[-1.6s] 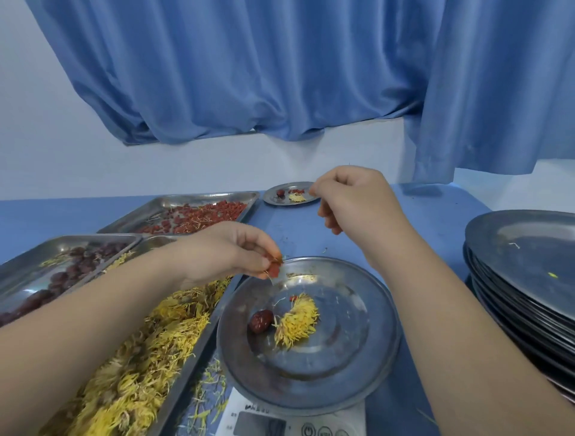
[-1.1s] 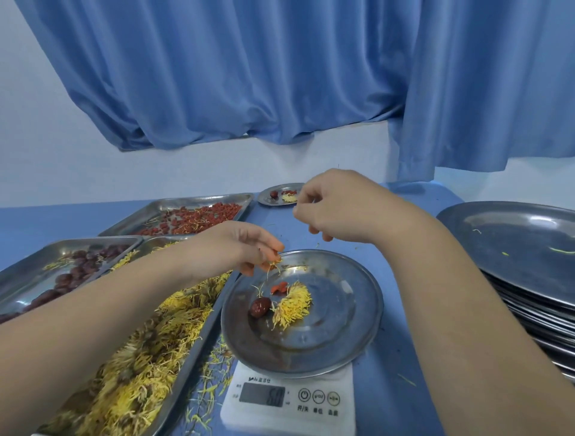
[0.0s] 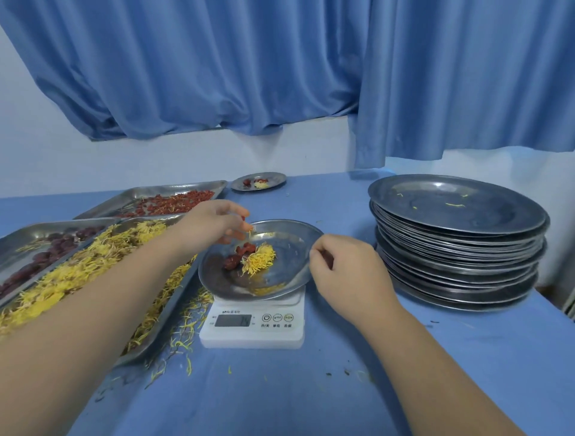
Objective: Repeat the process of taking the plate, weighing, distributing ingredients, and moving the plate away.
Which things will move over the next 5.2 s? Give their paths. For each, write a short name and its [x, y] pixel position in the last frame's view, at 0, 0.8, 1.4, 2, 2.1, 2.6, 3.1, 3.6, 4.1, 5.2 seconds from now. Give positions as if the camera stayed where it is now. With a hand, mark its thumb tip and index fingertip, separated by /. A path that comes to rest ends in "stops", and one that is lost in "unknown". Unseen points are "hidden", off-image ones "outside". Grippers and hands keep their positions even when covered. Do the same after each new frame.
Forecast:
round steel plate: [262, 259] [262, 259] [262, 260] [263, 252] [262, 241] [248, 186] [240, 202] [239, 202] [244, 205] [244, 205]
pinch of red goji berries: [246, 249] [246, 249] [246, 249] [245, 245] [246, 234] [238, 186] [238, 191] [238, 196] stops
round steel plate: [456, 203] [456, 203] [456, 203] [456, 203] [456, 203] [456, 203] [456, 203] [456, 203] [456, 203] [438, 193]
left hand: [247, 223]/[250, 216] [228, 217]/[240, 216] [186, 217]/[197, 209] [165, 213]/[180, 209] [157, 210]/[174, 207] [132, 212]/[162, 202] [125, 214]/[154, 201] [130, 212]/[155, 199] [175, 215]/[196, 208] [206, 230]/[225, 228]
right hand: [315, 250]/[314, 259] [318, 247]/[314, 258] [315, 266]/[321, 267] [316, 262]/[321, 254] [314, 251]/[319, 244] [278, 198]/[274, 192] [266, 206]/[263, 201] [253, 211]/[257, 206] [243, 202]/[243, 204] [439, 208]/[423, 196]

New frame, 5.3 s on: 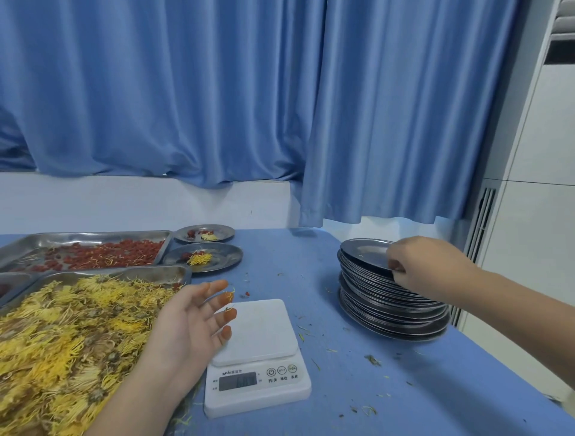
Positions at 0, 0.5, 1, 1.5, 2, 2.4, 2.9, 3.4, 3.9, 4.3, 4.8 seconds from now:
round steel plate: [384, 254] [341, 246] [264, 311] [257, 321] stops
left hand: [214, 285]/[233, 283] [182, 280]/[197, 275] [154, 281]/[170, 275] [157, 281]/[175, 276] [159, 282]/[176, 277] [161, 283]/[177, 278] [165, 282]/[180, 277] [180, 278]/[191, 275] [167, 272]/[182, 271] [76, 282]/[90, 276] [85, 275]/[107, 267]
right hand: [397, 265]/[392, 265] [372, 266]/[380, 274] [307, 339]/[303, 346] [307, 363]/[292, 359] [307, 361]/[305, 361] [294, 395]/[290, 370] [288, 400]/[299, 377] [285, 388]/[301, 374] [301, 329]/[327, 357] [284, 337]/[305, 332] [283, 346]/[301, 330]

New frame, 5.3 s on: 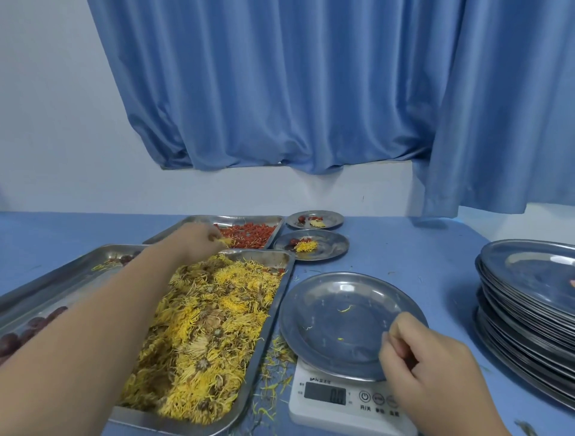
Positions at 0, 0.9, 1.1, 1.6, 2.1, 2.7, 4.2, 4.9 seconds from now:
pale yellow dried chrysanthemum: [222, 241] [346, 331] [338, 336] stops
dried red date: hidden hidden hidden hidden hidden [130, 277] [317, 317] [317, 317]
left hand: [226, 242]/[224, 240] [342, 309]/[343, 282] [317, 307]/[325, 291] [196, 273]/[206, 268] [111, 269]/[116, 267] [126, 274]/[130, 270] [243, 198]/[253, 198] [242, 244]/[246, 242]
right hand: [385, 356]/[408, 361] [396, 338]/[427, 358] [391, 342]/[420, 360] [278, 348]/[299, 366] [256, 356]/[272, 373] [254, 350]/[271, 370] [330, 229]/[341, 240] [341, 231]/[350, 240]

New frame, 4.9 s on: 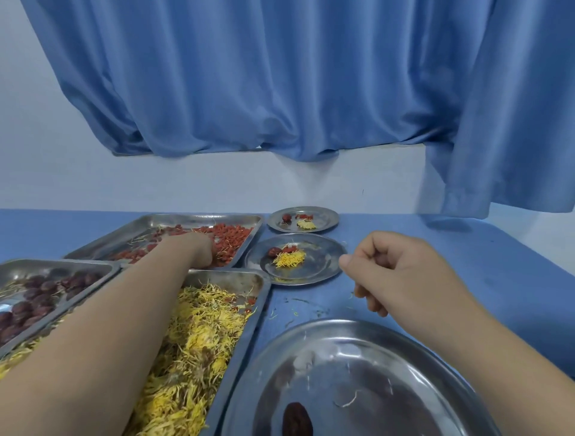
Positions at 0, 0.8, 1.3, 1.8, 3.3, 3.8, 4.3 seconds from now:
round steel plate: [359, 405] [359, 405] [359, 405] [359, 405] [359, 405] outside [396, 418]
dried red date: [296, 421] [296, 421] [296, 421] [296, 421] [296, 421] [296, 421] [328, 406]
pinch of red goji berries: hidden hidden [270, 262] [346, 356] [355, 419] [355, 419] [379, 401]
left hand: [201, 257]/[210, 253] [204, 243]/[212, 242] [272, 268]/[279, 262] [346, 358]/[375, 352] [352, 363]/[368, 336] [260, 382]/[280, 352] [205, 357]/[232, 335]
right hand: [341, 257]/[356, 271] [344, 254]/[361, 270] [360, 221]/[379, 243] [355, 222]/[373, 247] outside outside outside

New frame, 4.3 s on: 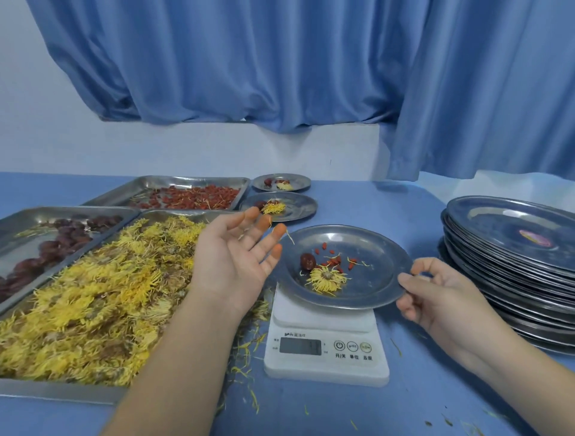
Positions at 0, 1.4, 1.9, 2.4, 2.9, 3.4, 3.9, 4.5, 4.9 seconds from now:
round steel plate: [342, 266] [347, 195] [336, 181] stops
pale yellow dried chrysanthemum: [326, 279] [334, 200] [326, 186] [330, 188] stops
dried red date: [307, 262] [332, 193] [320, 180] [325, 182] stops
pinch of red goji berries: [334, 261] [348, 197] [334, 184] [339, 186] stops
small steel plate with red sticker: [526, 232] [526, 232] [526, 232] [526, 232] [526, 232] [526, 232] [515, 223] [417, 227] [328, 278]
left hand: [252, 215]/[262, 210] [226, 228]/[275, 217] unknown
right hand: [397, 277]/[411, 274] [356, 205]/[356, 198] [341, 188]/[341, 186] [328, 195]/[332, 191] [386, 206]/[380, 194] [538, 265]/[514, 261] [559, 242]/[530, 237] [471, 258]/[476, 267] [370, 317]/[369, 325]

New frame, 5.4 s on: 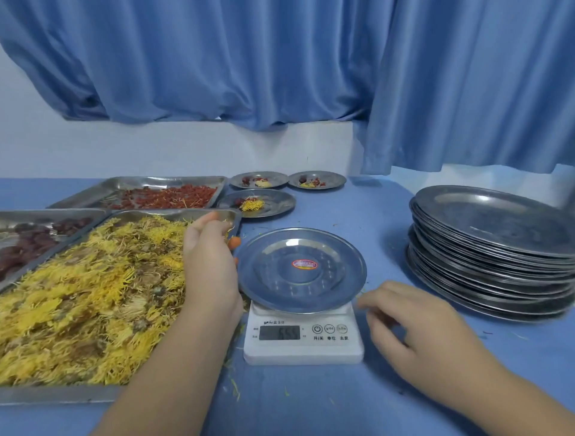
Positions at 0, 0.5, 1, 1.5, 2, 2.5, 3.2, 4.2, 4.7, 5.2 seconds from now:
yellow dried chrysanthemum: hidden hidden hidden hidden hidden hidden [61, 223] [296, 266] stops
left hand: [221, 223]/[221, 207] [225, 224]/[227, 211] [222, 224]/[225, 210] [237, 218]/[241, 205] [230, 183]/[236, 169] [79, 240]/[58, 252] [65, 199]/[75, 211] [257, 233]/[257, 247] [45, 198]/[54, 213] [17, 254]/[61, 254]
right hand: [367, 321]/[354, 315] [342, 347]/[343, 319] [339, 363]/[348, 330] [336, 314]/[380, 330] [317, 282]/[359, 299] [317, 296]/[348, 302] [323, 286]/[361, 301] [319, 291]/[360, 313] [193, 298]/[224, 319] [189, 301]/[214, 325]

